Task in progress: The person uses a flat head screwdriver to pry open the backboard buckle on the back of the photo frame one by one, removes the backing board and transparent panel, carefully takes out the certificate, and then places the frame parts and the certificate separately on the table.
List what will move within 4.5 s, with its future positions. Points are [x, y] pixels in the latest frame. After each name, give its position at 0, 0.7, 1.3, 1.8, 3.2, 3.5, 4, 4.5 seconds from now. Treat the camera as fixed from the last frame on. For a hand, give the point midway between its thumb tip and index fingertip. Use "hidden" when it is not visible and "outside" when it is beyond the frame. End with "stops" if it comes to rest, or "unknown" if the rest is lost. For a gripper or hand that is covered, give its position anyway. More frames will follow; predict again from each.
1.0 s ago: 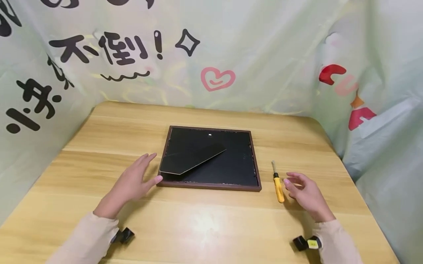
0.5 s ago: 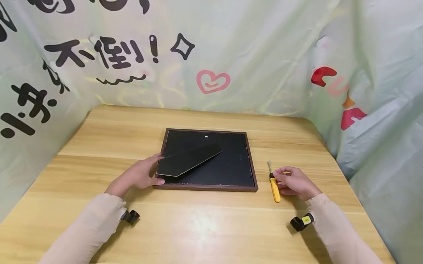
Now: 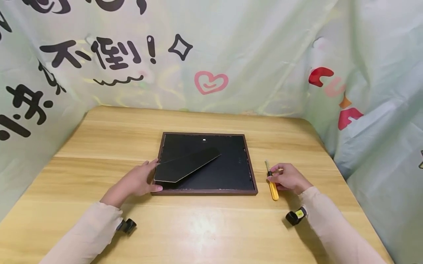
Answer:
yellow-handled screwdriver: [272, 183] [267, 165] [249, 153] [232, 145] [201, 140] [196, 138] [195, 140] [193, 137]
left hand: [164, 175] [161, 164] [165, 154] [164, 152] stops
right hand: [273, 177] [267, 159] [249, 147] [228, 138] [196, 139] stops

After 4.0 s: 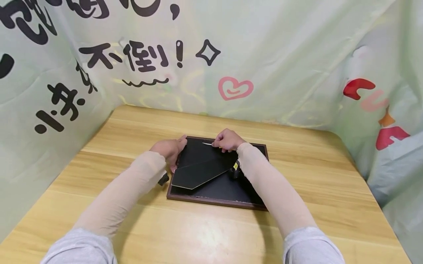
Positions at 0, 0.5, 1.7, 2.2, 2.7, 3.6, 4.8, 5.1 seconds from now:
yellow-handled screwdriver: [215, 146] [213, 143] [222, 144] [223, 152] [219, 152] [217, 150] [218, 149] [224, 146]
right hand: [216, 146] [216, 145] [218, 140] [216, 147] [211, 148] [210, 144] [211, 141] [217, 138]

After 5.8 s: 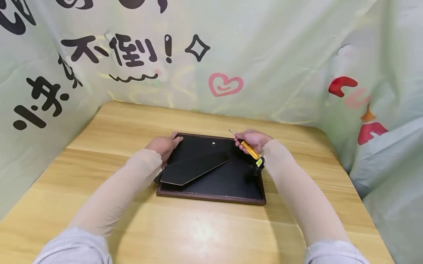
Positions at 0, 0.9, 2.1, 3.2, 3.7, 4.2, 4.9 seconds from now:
right hand: [238, 138] [242, 147] [245, 150] [243, 146] [242, 145] unknown

